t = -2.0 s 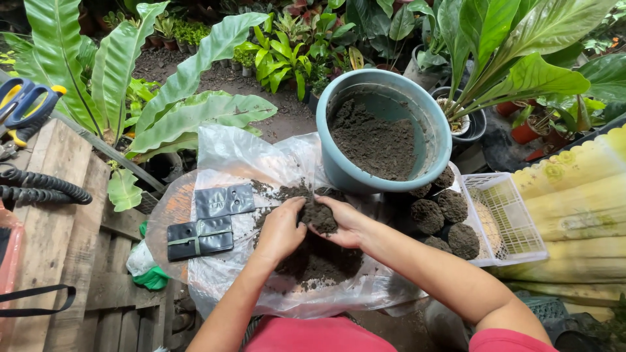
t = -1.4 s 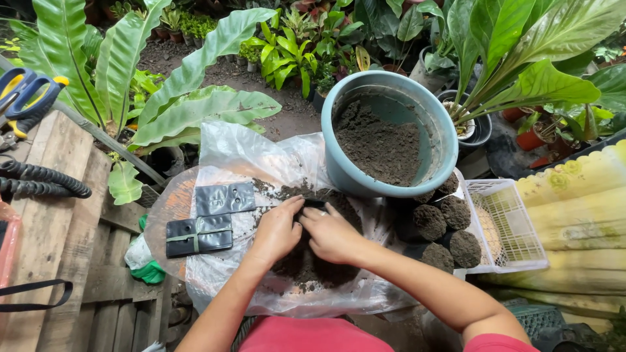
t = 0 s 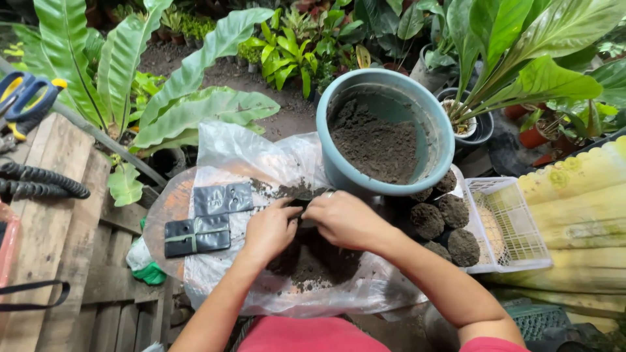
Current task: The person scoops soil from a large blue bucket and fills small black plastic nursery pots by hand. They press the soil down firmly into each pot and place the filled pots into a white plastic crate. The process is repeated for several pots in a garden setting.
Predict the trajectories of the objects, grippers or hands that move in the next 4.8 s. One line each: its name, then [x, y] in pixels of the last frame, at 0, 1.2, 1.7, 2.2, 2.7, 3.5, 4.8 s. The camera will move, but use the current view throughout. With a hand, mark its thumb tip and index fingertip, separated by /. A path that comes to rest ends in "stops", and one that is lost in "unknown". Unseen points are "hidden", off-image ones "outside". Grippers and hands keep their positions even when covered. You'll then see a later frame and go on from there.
black plastic nursery bag: [302, 214] [311, 224] [311, 224] [311, 228] [301, 223] [299, 226] [306, 223]
right hand: [321, 228]/[311, 222] [351, 186]/[353, 162] [362, 187]/[350, 165] [345, 143]/[342, 135] [294, 207]/[297, 195] [302, 215]/[302, 215] [317, 214]/[314, 206]

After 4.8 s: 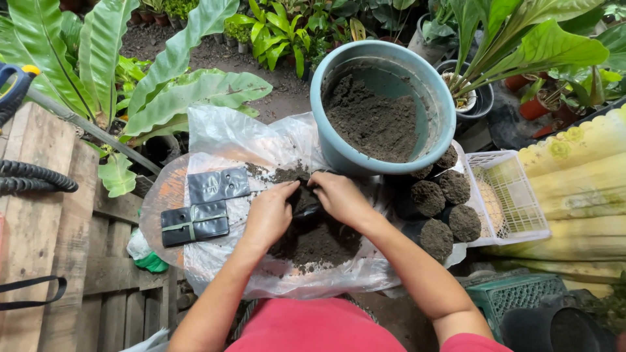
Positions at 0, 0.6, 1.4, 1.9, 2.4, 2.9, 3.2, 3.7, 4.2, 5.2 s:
black plastic nursery bag: [304, 201] [301, 207] [290, 206] [280, 199] [286, 191] [289, 194] [288, 190] [290, 198] [289, 196] [290, 210]
left hand: [285, 203]/[297, 182] [282, 205]/[286, 171] [272, 193]/[267, 178] [258, 189]/[290, 182] [264, 183]/[294, 174] [258, 185]/[297, 174] [264, 185]/[296, 178] [265, 188]/[299, 180] [266, 190]/[297, 192] [270, 192]/[302, 192]
right hand: [315, 192]/[312, 184] [315, 199]/[310, 195] [293, 232]/[294, 223] [285, 207]/[290, 197] [294, 196]/[301, 186] [292, 195]/[295, 184] [294, 208]/[303, 193] [294, 207]/[296, 199] [291, 223]/[299, 208] [293, 225]/[298, 214]

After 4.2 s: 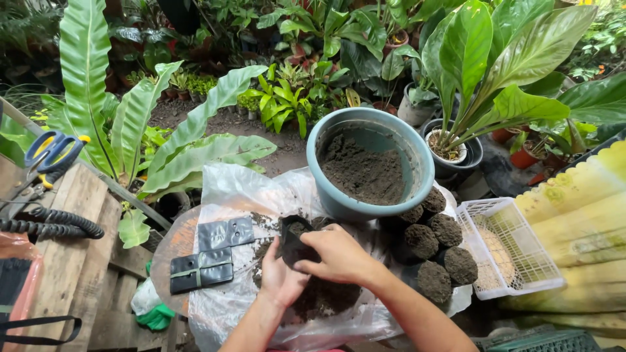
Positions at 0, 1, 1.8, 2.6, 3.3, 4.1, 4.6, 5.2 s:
black plastic nursery bag: [296, 242] [297, 255] [298, 248] [301, 247] [306, 247] [301, 247] [302, 252] [302, 245]

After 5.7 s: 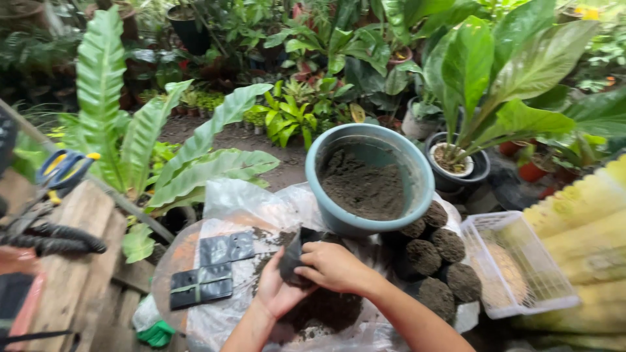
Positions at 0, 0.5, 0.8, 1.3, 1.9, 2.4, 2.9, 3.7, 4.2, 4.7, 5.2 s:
left hand: [282, 249]/[307, 247] [281, 252]/[305, 246] [280, 248]/[314, 251] [280, 254]/[305, 250] [279, 247]/[303, 243] [283, 248]/[305, 246] [277, 245]/[300, 244] [270, 251]/[302, 247] [272, 251]/[299, 253] [273, 249]/[306, 250] [271, 241]/[296, 243]
right hand: [296, 272]/[307, 268] [296, 274]/[308, 261] [297, 269]/[305, 266] [291, 280]/[302, 266] [290, 275]/[290, 250] [296, 283]/[303, 269] [292, 278]/[295, 264] [293, 270]/[303, 265] [295, 280]/[308, 272] [300, 281]/[307, 273] [297, 282]/[305, 228]

